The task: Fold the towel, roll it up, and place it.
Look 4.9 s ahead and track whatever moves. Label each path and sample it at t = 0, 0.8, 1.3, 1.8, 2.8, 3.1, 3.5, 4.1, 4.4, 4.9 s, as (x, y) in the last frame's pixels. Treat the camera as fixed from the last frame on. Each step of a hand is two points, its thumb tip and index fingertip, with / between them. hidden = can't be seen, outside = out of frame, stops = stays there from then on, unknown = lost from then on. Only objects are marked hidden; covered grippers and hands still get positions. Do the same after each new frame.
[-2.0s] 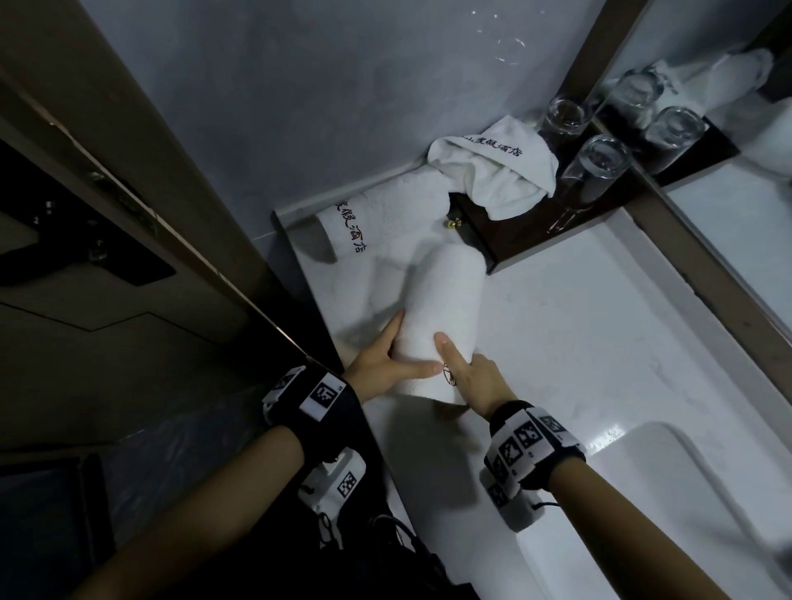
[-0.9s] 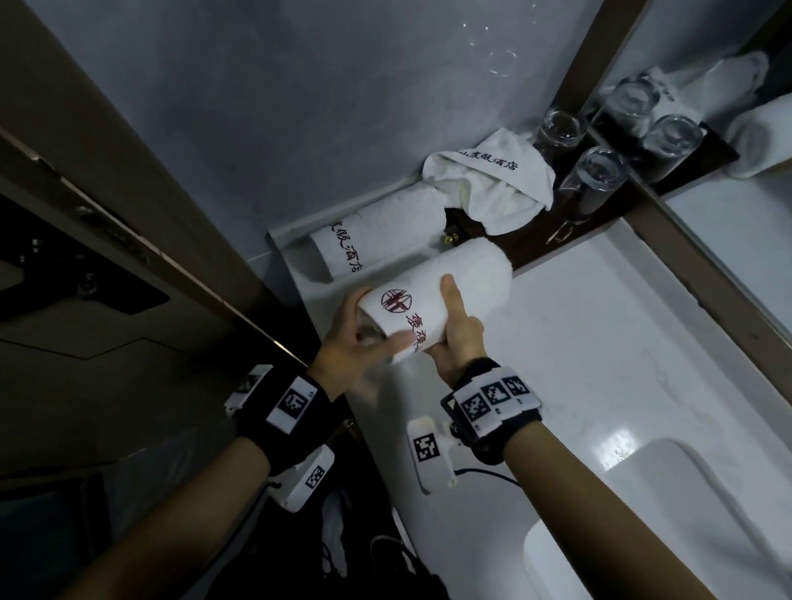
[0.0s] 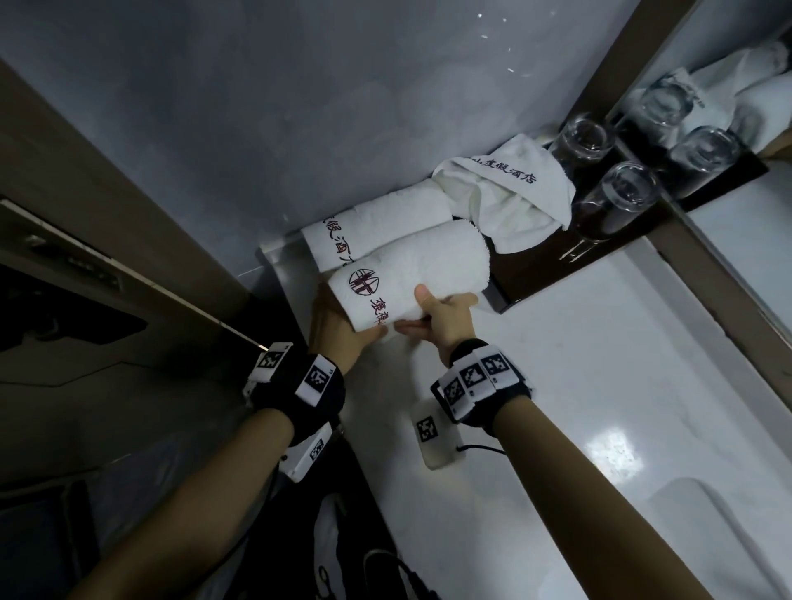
small white hand towel: (507, 192) (507, 192) (507, 192) (505, 191) (531, 167) (477, 343) (436, 393) (422, 391) (429, 420) (454, 492)
left hand: (389, 331)/(359, 281) (380, 319)/(397, 267) (412, 256)/(417, 243) (460, 195)/(469, 166) (362, 3)/outside (316, 255)/(339, 262) (324, 348)/(317, 320) (382, 494)/(396, 467) (351, 524)/(338, 523) outside
right hand: (414, 288)/(418, 302) (412, 319)/(437, 255) (490, 312)/(478, 304) (555, 219)/(558, 181) (751, 154)/(783, 137) (647, 271)/(672, 208) (536, 356)/(537, 326) (495, 479)/(497, 466) (577, 481)/(591, 487) (604, 536)/(633, 568)

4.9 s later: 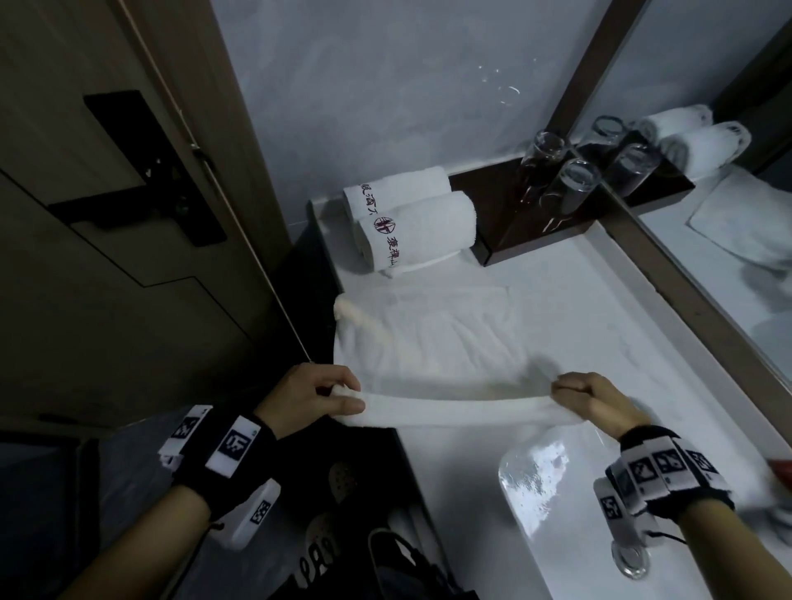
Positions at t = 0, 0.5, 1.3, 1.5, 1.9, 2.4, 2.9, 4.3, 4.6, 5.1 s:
small white hand towel: (439, 356) (437, 328) (433, 323) (431, 325) (441, 316) (448, 320) (443, 333) (435, 340) (433, 354) (437, 367)
left hand: (361, 405)/(357, 399) (342, 305)/(344, 304) (348, 291)/(336, 294) (359, 300)/(339, 297) (357, 279)/(364, 269) (366, 303)/(364, 277) (415, 345)/(409, 309) (447, 422)/(455, 384) (436, 416)/(455, 415) (427, 431)/(440, 408)
right hand: (548, 395)/(566, 409) (525, 298)/(531, 295) (499, 280)/(516, 277) (491, 297)/(506, 283) (525, 292)/(523, 285) (521, 310)/(544, 298) (494, 381)/(508, 388) (464, 395)/(454, 396) (467, 436)/(480, 368) (485, 428)/(487, 420)

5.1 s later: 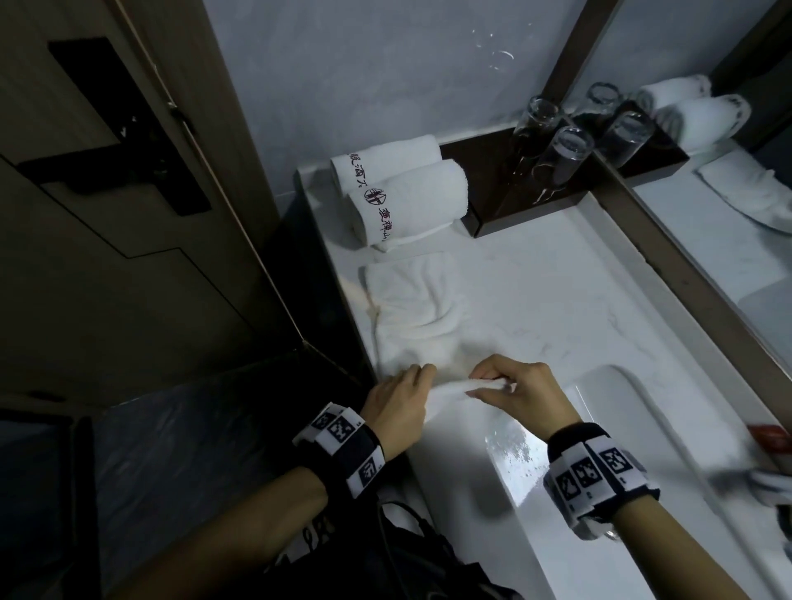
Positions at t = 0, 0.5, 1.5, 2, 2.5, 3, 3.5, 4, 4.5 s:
small white hand towel: (423, 332) (429, 353) (429, 349) (427, 344) (428, 344) (429, 336) (425, 333) (426, 324) (423, 321)
left hand: (414, 397)/(428, 374) (424, 463)/(434, 427) (401, 434)/(388, 444) (401, 447)/(419, 459) (407, 430)/(401, 420) (392, 389)/(374, 379) (400, 458)/(410, 423) (395, 363)/(393, 351) (390, 403)/(399, 370)
right hand: (471, 393)/(473, 385) (503, 435)/(495, 429) (486, 424)/(484, 412) (488, 423)/(471, 420) (492, 412)/(467, 406) (478, 382)/(496, 373) (483, 405)/(473, 378) (480, 355)/(487, 337) (471, 344)/(473, 341)

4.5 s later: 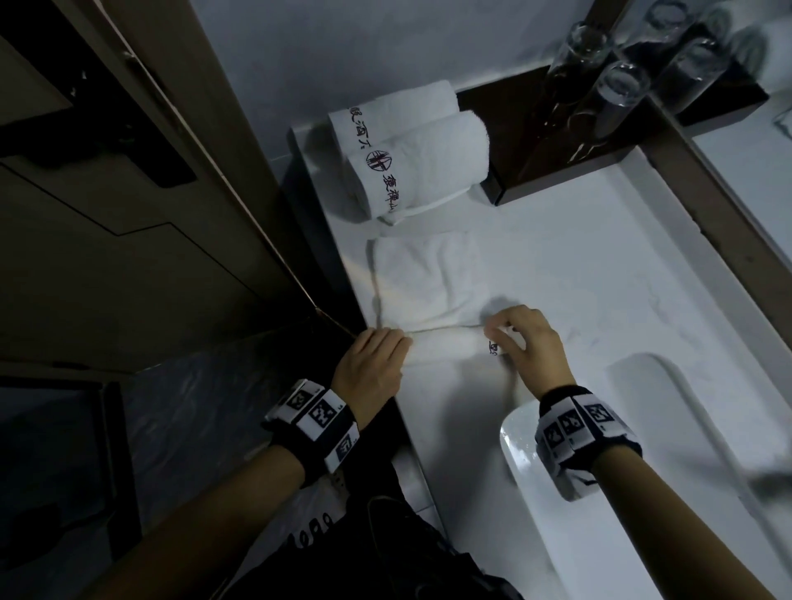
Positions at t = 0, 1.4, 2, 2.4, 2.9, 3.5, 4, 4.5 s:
small white hand towel: (433, 307) (432, 279) (430, 256) (429, 246) (440, 235) (459, 215) (456, 204) (445, 202)
left hand: (396, 397)/(405, 361) (390, 310)/(387, 285) (385, 255)/(388, 244) (386, 300)/(393, 259) (406, 255)/(383, 225) (428, 255)/(430, 217) (407, 245)/(421, 220) (382, 231)/(385, 183)
right hand: (487, 333)/(489, 329) (481, 309)/(483, 275) (479, 233)/(490, 266) (466, 230)/(464, 225) (451, 263)/(478, 271) (447, 230)/(452, 230) (453, 216)/(484, 217) (442, 221)/(487, 198)

